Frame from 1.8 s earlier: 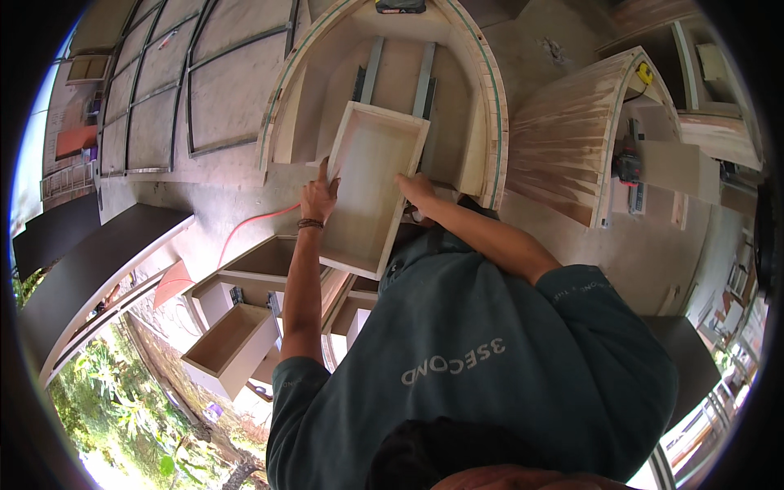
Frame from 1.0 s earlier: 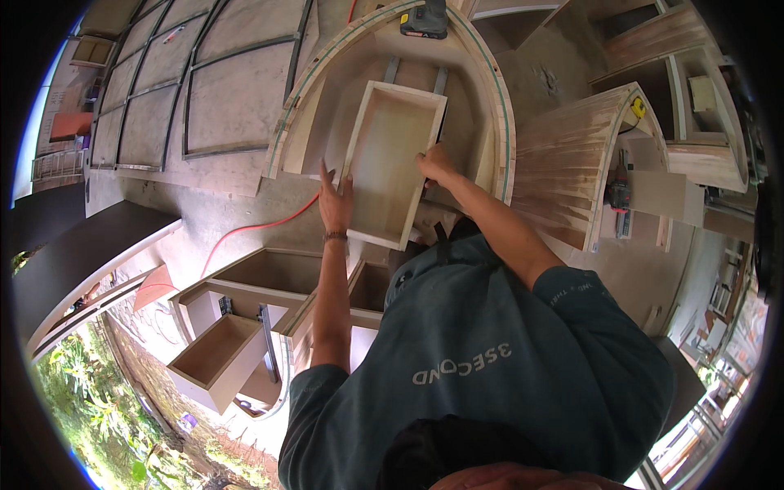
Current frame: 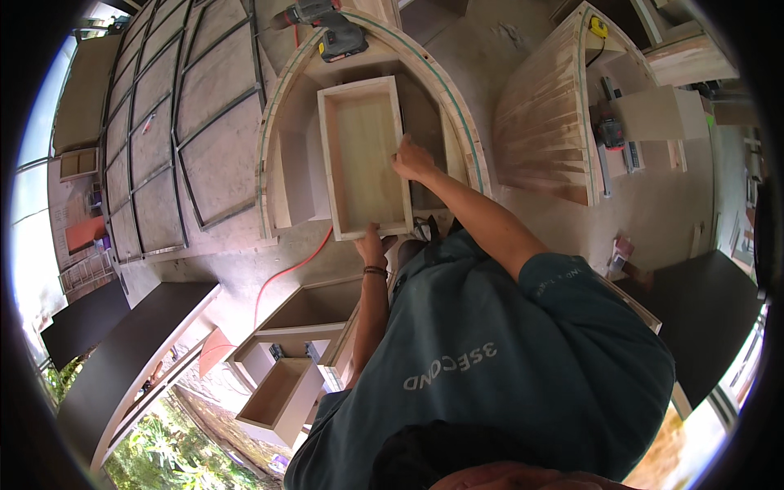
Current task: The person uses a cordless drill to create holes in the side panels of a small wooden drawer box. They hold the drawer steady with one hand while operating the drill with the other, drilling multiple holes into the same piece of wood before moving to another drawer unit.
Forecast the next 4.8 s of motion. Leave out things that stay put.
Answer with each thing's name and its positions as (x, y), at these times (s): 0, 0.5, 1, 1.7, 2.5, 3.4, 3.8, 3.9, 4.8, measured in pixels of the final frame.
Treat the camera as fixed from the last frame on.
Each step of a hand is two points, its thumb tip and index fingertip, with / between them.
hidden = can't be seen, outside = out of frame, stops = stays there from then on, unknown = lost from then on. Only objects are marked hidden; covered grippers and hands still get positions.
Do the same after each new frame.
light wooden drawer box: (365, 157) (360, 162) (361, 160) (361, 152) (365, 184) (369, 233) (369, 219) (370, 214) (357, 199)
left hand: (374, 223)/(372, 223) (368, 229)/(369, 229) (373, 227)/(371, 227) (374, 218)/(371, 218) (377, 249)/(380, 249) (373, 289)/(372, 297) (371, 276)/(369, 283) (370, 270)/(368, 277) (338, 285)/(358, 280)
right hand: (393, 156)/(409, 140) (387, 161)/(402, 140) (389, 159)/(404, 137) (423, 142)/(427, 127) (451, 130)/(469, 111) (453, 145)/(467, 123) (454, 148)/(471, 124) (455, 150)/(471, 126) (452, 154)/(473, 131)

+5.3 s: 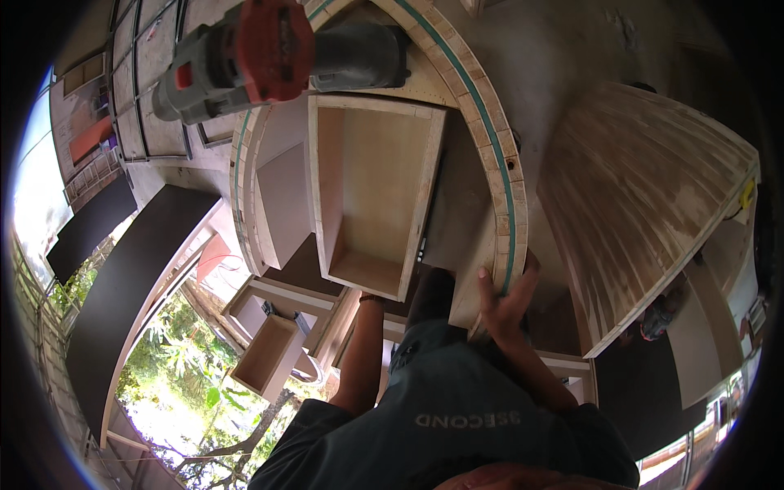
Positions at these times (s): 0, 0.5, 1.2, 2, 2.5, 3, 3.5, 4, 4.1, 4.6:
light wooden drawer box: (374, 194) (381, 190) (400, 166) (391, 192) (383, 198) (382, 203) (378, 269) (367, 244) (362, 239) (362, 239)
grey and red cordless drill: (284, 59) (284, 59) (284, 59) (284, 59) (284, 59) (284, 59) (284, 59) (284, 59) (284, 59) (305, 42)
left hand: (353, 275)/(371, 261) (358, 266)/(376, 252) (373, 233)/(388, 212) (400, 245)/(386, 227) (399, 251)/(393, 233) (401, 260)/(398, 242) (390, 306)/(393, 296) (388, 291)/(388, 270) (389, 296)/(386, 271) (404, 325)/(400, 311)
right hand: (484, 273)/(524, 247) (486, 271)/(526, 247) (506, 242)/(544, 221) (519, 218)/(563, 203) (519, 217)/(552, 202) (515, 233)/(554, 219) (513, 234)/(547, 222) (513, 225)/(565, 211) (501, 204)/(561, 179) outside

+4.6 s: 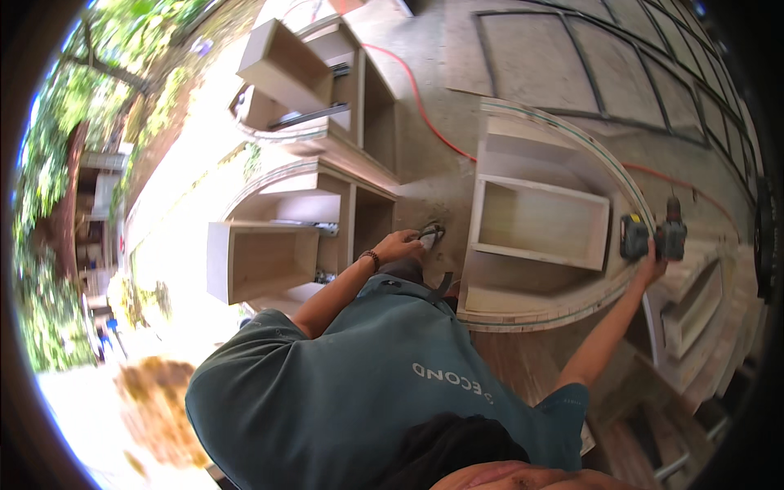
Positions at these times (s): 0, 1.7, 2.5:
grey and red cordless drill: (655, 236) (393, 17) outside
wooden drawer box with pale sides: (287, 67) (272, 67) (264, 51)
left hand: (419, 246)/(415, 236) (271, 47)/(284, 47) (234, 47)/(236, 43)
right hand: (650, 236)/(659, 236) (450, 25)/(464, 3) outside

